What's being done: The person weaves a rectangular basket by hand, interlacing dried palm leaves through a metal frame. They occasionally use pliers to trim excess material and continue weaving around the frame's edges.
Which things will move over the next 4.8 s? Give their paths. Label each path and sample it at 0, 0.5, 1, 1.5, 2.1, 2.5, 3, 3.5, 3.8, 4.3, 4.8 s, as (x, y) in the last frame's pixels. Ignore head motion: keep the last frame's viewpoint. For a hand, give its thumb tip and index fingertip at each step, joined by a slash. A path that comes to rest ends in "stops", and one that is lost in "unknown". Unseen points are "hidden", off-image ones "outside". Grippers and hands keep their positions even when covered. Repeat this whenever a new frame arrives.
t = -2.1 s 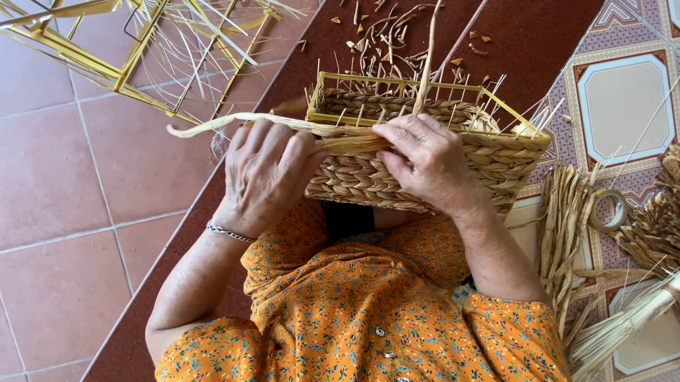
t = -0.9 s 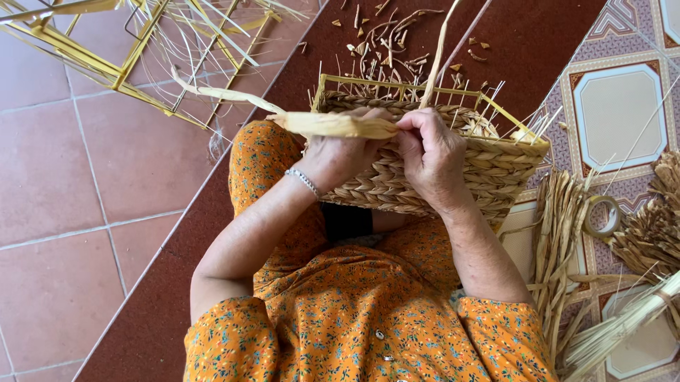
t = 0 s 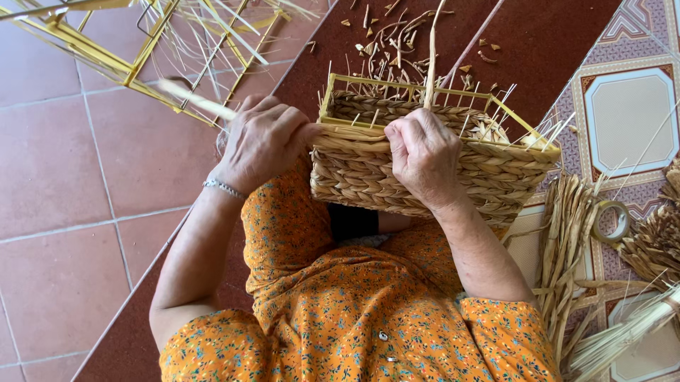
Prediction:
woven rectangular basket with yellow metal frame: (430, 152) (429, 150) (423, 152) (426, 152) (427, 151) (425, 151) (422, 146) (419, 150) (417, 152) (414, 147) (413, 148)
dried palm leaf strand: hidden hidden hidden hidden (263, 110) (324, 129) (316, 134) (316, 103) (316, 82) (321, 122) (308, 165)
dried palm leaf strand: hidden hidden hidden hidden (244, 158) (311, 165) (320, 165) (280, 152) (255, 144) (217, 179) (241, 160)
left hand: (321, 133)/(302, 134) (292, 172)/(305, 144) (293, 177)/(268, 178) (324, 205)/(323, 181) (360, 166)/(369, 153) (314, 132)/(305, 123) (307, 159)/(296, 144) (318, 155)/(322, 127) (350, 136)/(351, 123) (326, 145)/(317, 106) (299, 170)/(293, 172)
right hand: (386, 124)/(395, 129) (387, 118)/(393, 114) (372, 156)/(369, 139) (382, 135)/(385, 130) (371, 128)/(372, 125) (367, 130)/(374, 130) (367, 114)/(374, 113) (358, 135)/(363, 129) (368, 133)/(372, 128) (348, 140)/(347, 132) (352, 130)/(358, 133)

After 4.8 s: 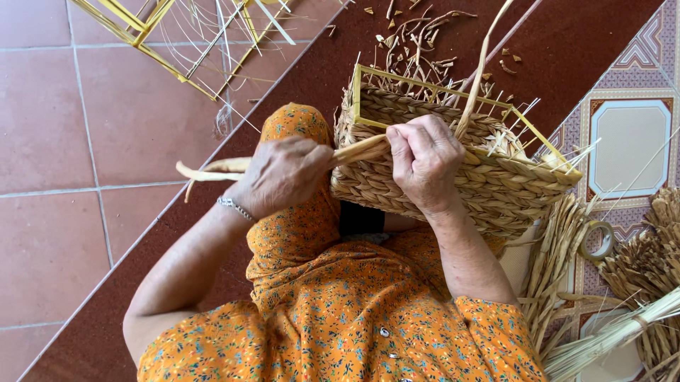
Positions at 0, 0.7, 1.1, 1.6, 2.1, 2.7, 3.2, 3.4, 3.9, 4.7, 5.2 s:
woven rectangular basket with yellow metal frame: (452, 155) (463, 152) (456, 156) (447, 167) (450, 164) (448, 164) (440, 163) (438, 162) (434, 163) (443, 173) (468, 176)
dried palm leaf strand: (340, 156) (343, 154) (262, 142) (380, 68) (413, 72) (403, 105) (345, 157) (358, 110) (347, 100) (314, 51) (355, 49)
dried palm leaf strand: (274, 141) (315, 117) (286, 125) (264, 159) (244, 160) (288, 165) (285, 172) (288, 165) (289, 181) (293, 170) (311, 160)
left hand: (330, 161)/(323, 161) (312, 175)/(322, 153) (168, 136)/(160, 139) (345, 174)/(357, 150) (337, 145)/(349, 135) (358, 133)/(372, 134) (365, 101)/(355, 88) (364, 84)/(356, 60) (350, 30)/(343, 13) (356, 146)/(358, 142) (380, 151)/(390, 147)
right hand: (392, 127)/(396, 132) (377, 131)/(378, 119) (364, 146)/(369, 131) (373, 161)/(371, 142) (369, 162)/(366, 135) (360, 158)/(366, 133) (374, 169)/(380, 161) (360, 175)/(382, 171) (359, 185)/(377, 167) (376, 160)/(382, 141) (612, 190)/(618, 188)

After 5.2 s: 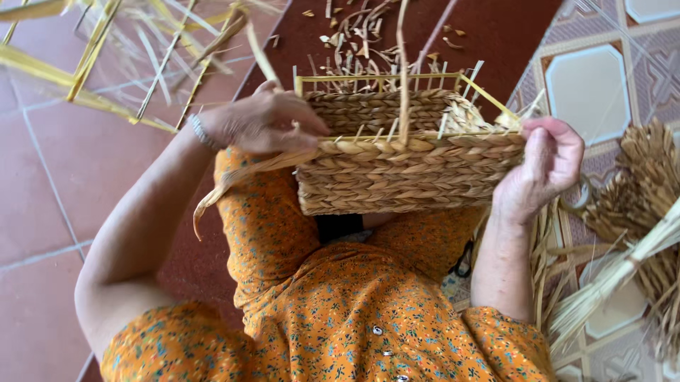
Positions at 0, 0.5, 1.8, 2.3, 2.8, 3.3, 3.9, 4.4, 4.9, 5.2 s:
woven rectangular basket with yellow metal frame: (404, 149) (399, 143) (326, 145) (323, 144) stops
dried palm leaf strand: (260, 55) (284, 34) (328, 109) (340, 92) (361, 61) (362, 84) (409, 118) (394, 114) (395, 115) (417, 110)
dried palm leaf strand: (250, 170) (279, 167) (293, 235) (302, 241) (318, 239) (314, 238) (315, 237) (312, 238) stops
left hand: (314, 145)/(325, 139) (327, 139)/(313, 135) (316, 106)/(317, 95) unknown
right hand: (536, 128)/(540, 125) (495, 140)/(478, 154) (385, 171)/(387, 138) (369, 174)/(388, 148) (369, 178)/(383, 147) (363, 180)/(379, 142) (361, 178)/(376, 142) (359, 177)/(372, 147) (371, 144)/(380, 140) (386, 143)/(392, 147)

